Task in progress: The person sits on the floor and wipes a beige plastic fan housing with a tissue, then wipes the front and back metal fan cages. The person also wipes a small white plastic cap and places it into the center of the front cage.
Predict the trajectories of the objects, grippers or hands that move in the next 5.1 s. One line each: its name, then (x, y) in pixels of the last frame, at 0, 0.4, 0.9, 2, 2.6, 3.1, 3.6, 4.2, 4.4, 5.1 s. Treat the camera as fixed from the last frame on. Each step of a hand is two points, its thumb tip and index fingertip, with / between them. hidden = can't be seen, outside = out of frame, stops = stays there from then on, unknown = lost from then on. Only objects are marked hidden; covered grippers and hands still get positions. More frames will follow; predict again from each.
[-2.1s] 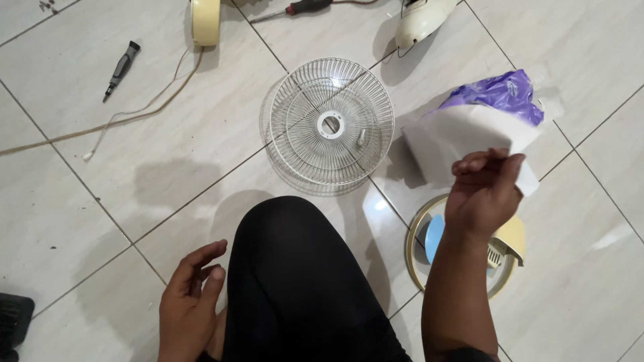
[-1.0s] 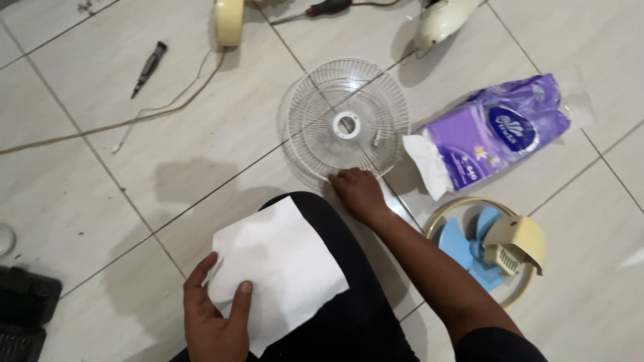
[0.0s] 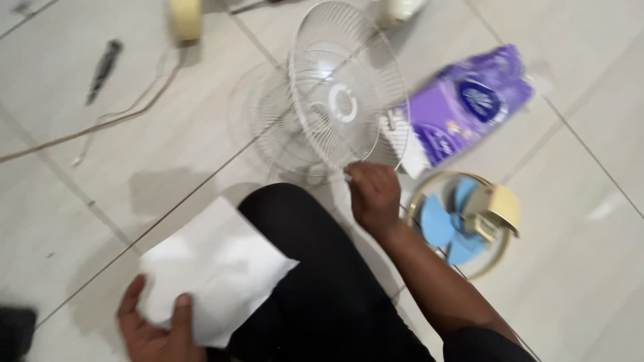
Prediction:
white tissue sheet: (214, 271) (227, 253) (223, 274) (41, 356) outside (107, 293) (130, 195) (144, 217) (154, 194) (176, 209)
white wire front fan cage: (348, 93) (415, 185) (400, 184) (234, 135) (180, 232) (195, 227) (145, 275) (158, 267) stops
left hand: (188, 296)/(144, 280) (204, 299)/(204, 286) (197, 298)/(145, 286) outside outside (109, 312)/(104, 298) (148, 292)/(119, 275) (198, 294)/(136, 274) stops
right hand: (351, 178)/(347, 172) (407, 250)/(406, 242) (415, 248)/(408, 241) (355, 159)/(336, 144) (229, 199)/(225, 204) (228, 197)/(246, 193) (147, 218)/(120, 182) (175, 245)/(132, 228) (171, 204)/(163, 179) (210, 235)/(165, 218)

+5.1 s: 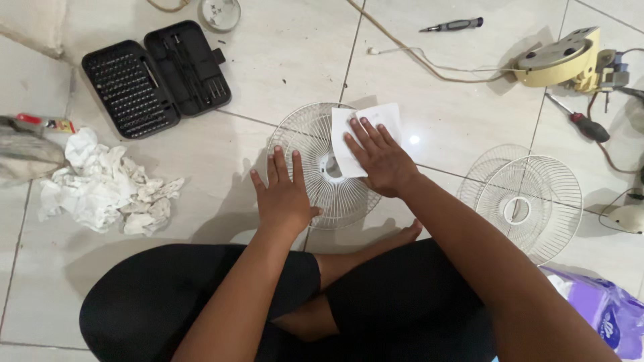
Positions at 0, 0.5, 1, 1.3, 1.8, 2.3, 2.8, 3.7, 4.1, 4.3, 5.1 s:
white tissue sheet: (365, 137) (386, 137) (359, 147) (454, 143) (367, 143) (328, 141) (488, 135) (437, 128) (330, 132) (347, 127) (330, 138)
white wire front fan cage: (327, 166) (325, 157) (323, 154) (325, 151) (318, 145) (312, 152) (312, 153) (288, 133) (287, 130) (288, 130) (279, 131)
left hand: (321, 212)/(293, 151) (323, 204)/(287, 149) (326, 203)/(285, 150) (324, 197)/(294, 146) (321, 201)/(294, 147) (313, 203)/(288, 144) (323, 204)/(287, 146) (312, 192)/(281, 141) (308, 194)/(280, 138) (304, 183)/(278, 141) (237, 126)/(206, 132)
right hand: (360, 177)/(349, 133) (398, 143)/(417, 110) (364, 160)/(376, 135) (430, 176)/(472, 148) (343, 165)/(354, 133) (336, 167)/(361, 133) (480, 141)/(489, 122) (446, 143)/(440, 134) (308, 176)/(318, 134) (341, 147)/(343, 130) (311, 161)/(321, 131)

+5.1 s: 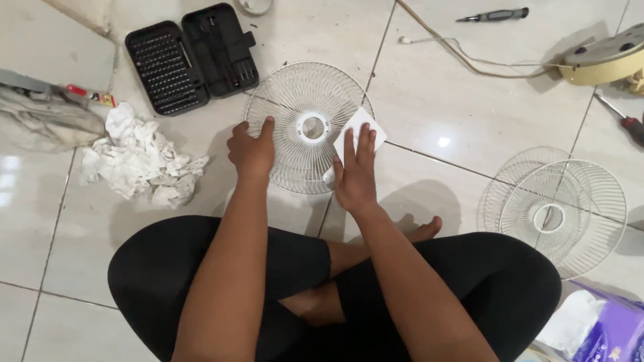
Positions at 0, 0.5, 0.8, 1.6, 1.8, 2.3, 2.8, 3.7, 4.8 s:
white tissue sheet: (359, 136) (358, 133) (365, 125) (427, 108) (389, 101) (466, 120) (399, 158) (423, 135) (330, 152)
white wire front fan cage: (310, 128) (308, 132) (307, 129) (357, 159) (365, 151) (377, 154) (360, 154) (363, 156) (369, 142)
left hand: (272, 120)/(244, 125) (266, 109)/(262, 139) (241, 102)/(258, 127) (315, 148)/(302, 172) (324, 150)/(313, 169) (333, 154)/(319, 174) (318, 142)/(306, 166) (328, 149)/(317, 167) (330, 163)/(336, 164)
right hand: (339, 158)/(351, 128) (349, 153)/(349, 133) (381, 133)/(381, 126) (434, 138)/(408, 136) (369, 150)/(374, 107) (479, 126)/(467, 116) (378, 188)/(371, 170) (419, 132)/(424, 115) (344, 167)/(335, 152)

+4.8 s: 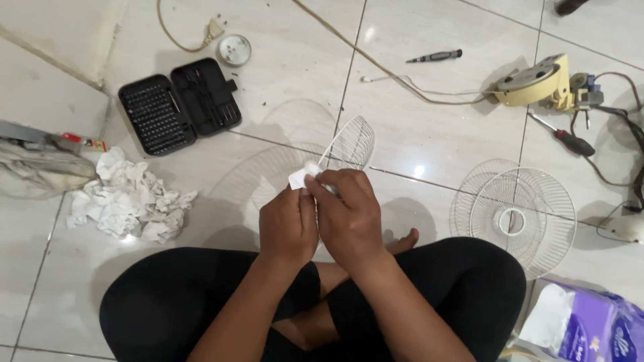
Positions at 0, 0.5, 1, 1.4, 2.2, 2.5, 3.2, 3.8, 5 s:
white tissue sheet: (306, 177) (347, 195) (332, 198) (319, 198) (346, 201) (366, 193) (383, 193) (329, 210) (343, 204)
white wire front fan cage: (340, 166) (326, 181) (309, 197) (345, 169) (351, 180) (345, 185) (358, 189) (351, 184) (352, 173)
left hand: (308, 187)/(314, 188) (296, 182)/(300, 176) (284, 157)/(301, 174) (312, 196)/(328, 198) (324, 212)/(335, 221) (316, 208)/(330, 221) (335, 215)/(345, 222) (311, 201)/(337, 200) (317, 205)/(323, 182)
right hand: (320, 189)/(310, 177) (349, 190)/(349, 188) (338, 201)/(334, 196) (343, 213)/(339, 203) (353, 217)/(346, 209) (371, 190)/(374, 176) (385, 197)/(387, 187) (340, 228)/(335, 217) (353, 217)/(354, 207)

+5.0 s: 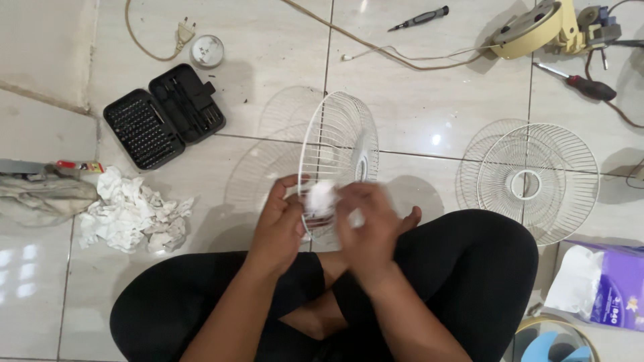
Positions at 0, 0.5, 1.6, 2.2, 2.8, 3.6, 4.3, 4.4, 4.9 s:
white tissue sheet: (324, 198) (367, 172) (291, 215) (348, 189) (335, 180) (298, 220) (345, 189) (339, 179) (337, 181)
white wire front fan cage: (338, 164) (334, 163) (335, 172) (321, 157) (323, 155) (325, 171) (323, 180) (326, 179) (336, 182)
left hand: (305, 201)/(310, 176) (317, 211)/(315, 189) (299, 196)/(318, 184) (318, 207)/(327, 200) (310, 210)/(318, 203) (260, 190)/(289, 192) (276, 182)/(292, 188) (283, 189)/(299, 192) (307, 198)/(319, 201)
right hand: (337, 209)/(335, 199) (372, 177)/(373, 175) (307, 230)/(300, 218) (358, 194)/(351, 185) (347, 178)/(342, 175) (306, 223)/(304, 217) (355, 191)/(350, 183) (354, 185)/(348, 173) (346, 188)/(341, 170)

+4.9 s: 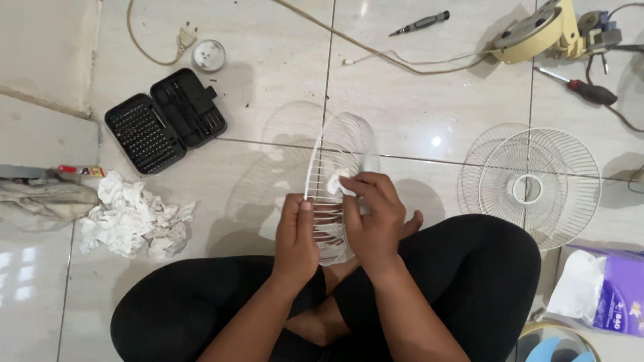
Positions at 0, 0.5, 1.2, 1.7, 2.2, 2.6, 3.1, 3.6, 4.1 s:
white tissue sheet: (339, 185) (347, 197) (348, 192) (346, 196) (385, 179) (351, 181) (340, 198) (310, 202) (313, 188)
white wire front fan cage: (338, 186) (337, 180) (320, 184) (327, 181) (335, 185) (335, 180) (314, 187) (324, 186) (336, 179)
left hand: (308, 201)/(321, 205) (304, 207)/(316, 207) (274, 183)/(286, 185) (285, 196)/(293, 195) (296, 210)/(302, 206) (296, 205)/(302, 203) (277, 191)/(280, 171) (278, 192)/(289, 198) (291, 205)/(297, 208)
right hand: (348, 192)/(343, 174) (342, 210)/(337, 204) (358, 199)/(357, 176) (351, 193)/(350, 189) (385, 189)/(380, 175) (352, 193)/(351, 186) (339, 206)/(338, 197) (325, 222)/(325, 211) (321, 206)/(318, 197)

